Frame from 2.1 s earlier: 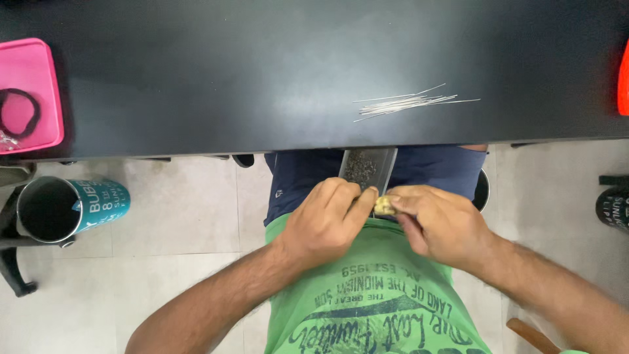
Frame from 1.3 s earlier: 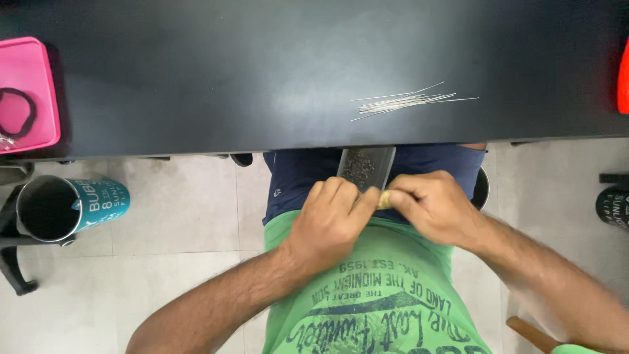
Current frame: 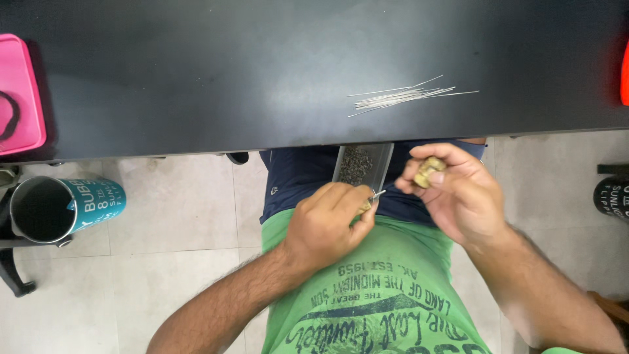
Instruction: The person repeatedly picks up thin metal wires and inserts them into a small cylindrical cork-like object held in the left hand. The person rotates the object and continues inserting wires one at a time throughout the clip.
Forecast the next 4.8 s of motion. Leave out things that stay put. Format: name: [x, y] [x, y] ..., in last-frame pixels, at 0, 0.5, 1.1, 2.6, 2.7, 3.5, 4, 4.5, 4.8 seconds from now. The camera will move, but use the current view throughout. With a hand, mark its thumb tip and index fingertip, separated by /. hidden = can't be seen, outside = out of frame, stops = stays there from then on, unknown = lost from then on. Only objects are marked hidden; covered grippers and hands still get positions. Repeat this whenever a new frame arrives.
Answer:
yellow wire-coiling tool with metal pin: [362, 206] [348, 195] [347, 227] [353, 216] [353, 215] hidden hidden [355, 207] [357, 210]
short yellow cork-like winding handle: [429, 171] [433, 99] hidden [415, 214] [414, 214] [402, 216] [392, 213] [391, 206] [383, 198]
thin metal wire: hidden [380, 110] [408, 187] [373, 208] [374, 208] [377, 195] [374, 202] [370, 208] [368, 212]
left hand: [372, 204]/[373, 191] [357, 199]/[361, 181] [359, 233]/[367, 209] [367, 224]/[373, 203] [368, 223]/[374, 205] [379, 228]/[393, 211] [362, 212]/[377, 206] [357, 205]/[381, 194] [351, 194]/[371, 175]
right hand: [429, 177]/[415, 153] [410, 101]/[409, 98] [419, 187]/[403, 193] [409, 230]/[426, 207] [412, 230]/[435, 207] [405, 177]/[411, 230] [394, 190]/[412, 229] [393, 187]/[397, 221] [387, 211]/[390, 190]

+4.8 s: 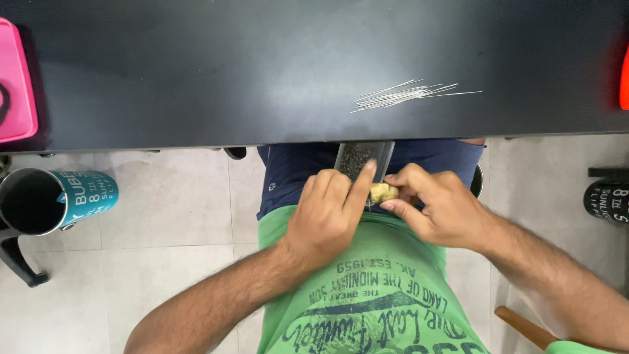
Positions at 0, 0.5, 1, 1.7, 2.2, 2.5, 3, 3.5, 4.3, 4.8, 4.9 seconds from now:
yellow wire-coiling tool with metal pin: [359, 203] [362, 208] [365, 212] [357, 215] [351, 191] [346, 184] [348, 205] [350, 238] [335, 202] [351, 206] [355, 211]
short yellow cork-like winding handle: [384, 193] [388, 193] [422, 181] [426, 198] [433, 180] [446, 97] [461, 103] [450, 133] [432, 182] [402, 205] [393, 213]
thin metal wire: [371, 206] [377, 204] [383, 203] [384, 203] hidden hidden hidden hidden hidden hidden hidden
thin metal wire: hidden hidden hidden hidden hidden hidden [402, 88] [385, 238] hidden hidden hidden
left hand: [354, 188]/[374, 169] [361, 182]/[380, 171] [380, 213]/[376, 187] [379, 214]/[380, 197] [360, 191]/[367, 170] [355, 189]/[359, 169] [355, 208]/[359, 187] [366, 257]/[382, 231] [351, 211]/[356, 191] [364, 216]/[371, 196] [368, 224]/[378, 202]
right hand: [388, 206]/[391, 186] [384, 200]/[389, 192] [421, 190]/[415, 166] [388, 202]/[392, 199] [400, 174]/[399, 170] [415, 102]/[411, 75] [427, 96]/[427, 95] [417, 214]/[402, 219] [423, 191]/[424, 174] [411, 210]/[419, 206] [413, 228]/[406, 225]

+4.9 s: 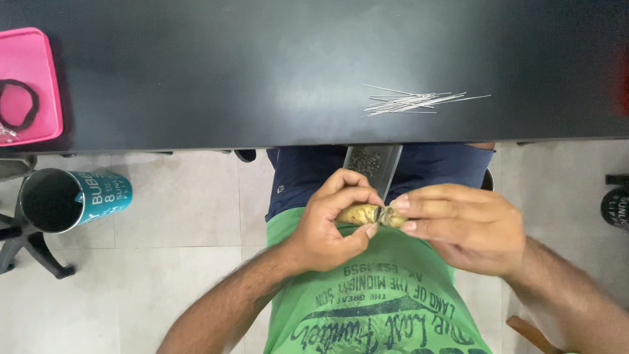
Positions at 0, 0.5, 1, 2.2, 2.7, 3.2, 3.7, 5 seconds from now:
yellow wire-coiling tool with metal pin: [359, 214] [367, 214] hidden hidden [365, 206] [357, 189] [346, 208] [345, 207]
short yellow cork-like winding handle: [395, 216] [403, 218] [396, 213] [386, 198] [419, 180] [449, 107] [468, 121] [411, 210]
thin metal wire: hidden hidden hidden hidden hidden hidden [407, 117] [364, 202]
left hand: [372, 227]/[381, 205] [378, 220]/[384, 212] [365, 207]/[387, 199] [360, 195]/[371, 187] [377, 208]/[374, 183] [366, 198]/[364, 159] [350, 212]/[357, 182] [358, 214]/[361, 191]
right hand: [415, 231]/[407, 227] [404, 184]/[415, 237] [398, 196]/[416, 231] [388, 207]/[391, 186] [420, 186]/[413, 164] [418, 113]/[419, 89] [432, 114]/[434, 115] [411, 232]/[426, 210]

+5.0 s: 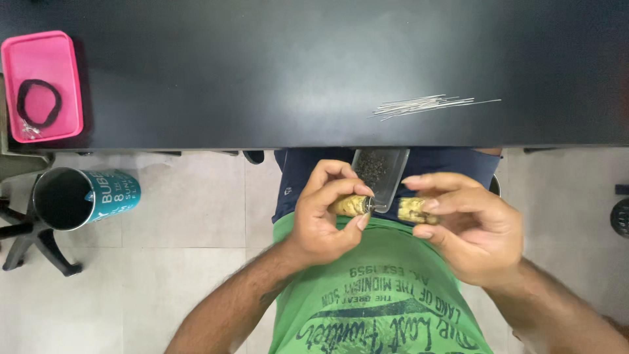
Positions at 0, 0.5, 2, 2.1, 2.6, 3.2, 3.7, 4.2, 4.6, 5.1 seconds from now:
yellow wire-coiling tool with metal pin: [352, 206] [366, 215] hidden hidden hidden [376, 211] [360, 191] [357, 212] [359, 242] [361, 234]
short yellow cork-like winding handle: [417, 209] [399, 219] [399, 204] [395, 199] [396, 202] [426, 183] [456, 113] [470, 128] [456, 170] [440, 220]
thin metal wire: hidden hidden hidden hidden hidden hidden hidden [415, 126] [393, 242] [386, 240]
left hand: [364, 213]/[368, 191] [377, 227]/[388, 204] [375, 199]/[387, 195] [369, 193]/[381, 185] [370, 190]/[381, 186] [386, 207]/[382, 196] [370, 199]/[368, 165] [363, 213]/[372, 189] [372, 263]/[388, 234] [376, 248]/[390, 233]
right hand: [416, 231]/[431, 210] [422, 233]/[412, 230] [395, 210]/[390, 198] [396, 216]/[402, 191] [388, 216]/[394, 192] [423, 190]/[417, 169] [426, 118]/[424, 89] [433, 123]/[433, 119] [424, 217]/[411, 227] [409, 233]/[408, 225]

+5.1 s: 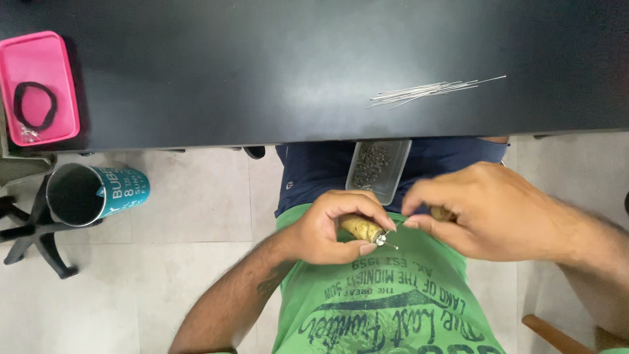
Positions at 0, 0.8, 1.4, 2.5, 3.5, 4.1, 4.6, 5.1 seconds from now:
yellow wire-coiling tool with metal pin: [362, 228] [361, 203] [374, 215] [369, 200] hidden [372, 200] [361, 188] [356, 218]
short yellow cork-like winding handle: [442, 212] [419, 198] [412, 215] [403, 199] [400, 204] [435, 178] [456, 93] [477, 160]
thin metal wire: [387, 234] [384, 199] [389, 196] hidden hidden hidden hidden hidden
thin metal wire: hidden hidden hidden hidden hidden hidden [408, 98] [409, 168]
left hand: [377, 243]/[391, 227] [376, 211]/[385, 191] [382, 225]/[393, 222] [372, 194]/[394, 188] [373, 192]/[396, 182] [382, 197]/[381, 185] [376, 190]/[379, 170] [366, 225]/[375, 200]
right hand: [410, 226]/[410, 218] [418, 209]/[437, 193] [409, 180]/[428, 237] [405, 183]/[421, 214] [399, 186]/[401, 205] [429, 188]/[412, 166] [434, 94]/[432, 91] [437, 156]/[431, 154]

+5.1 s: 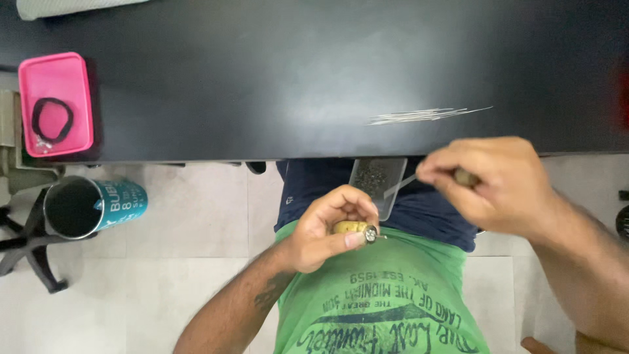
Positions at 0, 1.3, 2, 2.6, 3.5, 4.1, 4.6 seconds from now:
yellow wire-coiling tool with metal pin: [353, 230] [354, 215] [371, 228] hidden hidden [366, 208] [367, 220]
short yellow cork-like winding handle: [465, 177] [415, 216] [397, 231] [395, 224] [389, 207] [398, 217] [413, 197]
thin metal wire: [403, 184] hidden [385, 221] [381, 220] [375, 219] hidden hidden
left hand: [362, 236]/[371, 213] [368, 223]/[373, 203] [378, 235]/[376, 216] [369, 215]/[393, 199] [361, 202]/[374, 194] [364, 201]/[391, 196] [380, 218]/[376, 204]
right hand: [428, 173]/[423, 171] [415, 233]/[426, 211] [400, 225]/[419, 240] [402, 214]/[408, 234] [393, 215]/[395, 197] [393, 193]/[399, 233] [411, 204]/[408, 184]

